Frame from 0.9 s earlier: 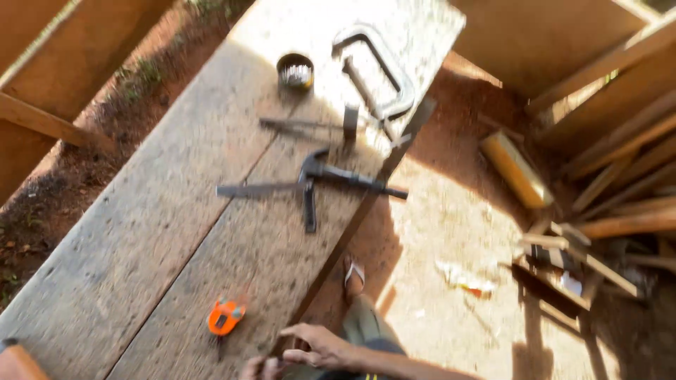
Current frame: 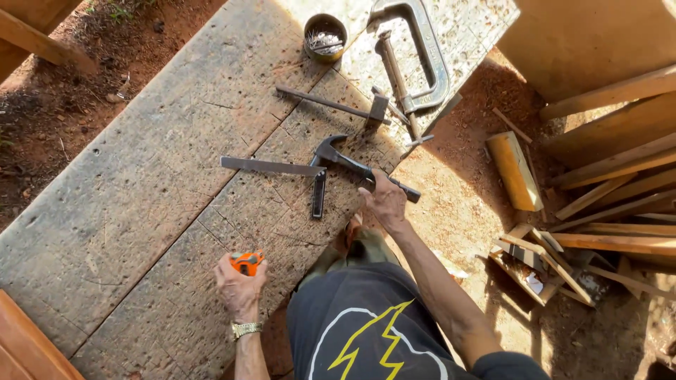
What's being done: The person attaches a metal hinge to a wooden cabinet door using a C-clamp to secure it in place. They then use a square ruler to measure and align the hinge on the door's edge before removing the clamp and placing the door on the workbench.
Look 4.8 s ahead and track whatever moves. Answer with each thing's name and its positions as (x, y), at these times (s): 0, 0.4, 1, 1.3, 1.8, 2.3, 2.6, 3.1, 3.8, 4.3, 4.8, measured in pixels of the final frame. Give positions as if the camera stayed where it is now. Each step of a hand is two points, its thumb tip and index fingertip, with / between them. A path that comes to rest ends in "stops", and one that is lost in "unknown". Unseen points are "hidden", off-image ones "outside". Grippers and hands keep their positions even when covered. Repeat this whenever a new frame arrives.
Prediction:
orange tape measure: (246, 264) (294, 170) (317, 117) stops
black claw hammer: (357, 168) (358, 166) (377, 148) stops
metal try square with black handle: (293, 171) (293, 171) (281, 191) (293, 201) (312, 190) (315, 191) (315, 188) (316, 188) (312, 184) (319, 180) (324, 164)
wooden marking gauge: (343, 108) (343, 108) (343, 108) (343, 108) (343, 108) (343, 108) (343, 108) (343, 108) (360, 108) stops
left hand: (264, 265)/(230, 255) (311, 174)/(276, 159) (313, 156)/(284, 157) (338, 194)/(314, 194) (352, 175)/(336, 173) (357, 175)/(339, 179) (356, 173)/(338, 176) (357, 173)/(339, 178) (357, 171)/(341, 175) (357, 176)/(343, 173) (367, 157)/(352, 150)
right hand: (361, 190)/(373, 171) (352, 172)/(364, 163) (363, 75)/(360, 70) (346, 45)/(346, 29) (372, 81)/(357, 75) (367, 90)/(363, 86) (370, 93)/(365, 87) (370, 91)/(367, 89) (369, 103)/(369, 102) (407, 50)/(410, 53) (386, 91)/(388, 93)

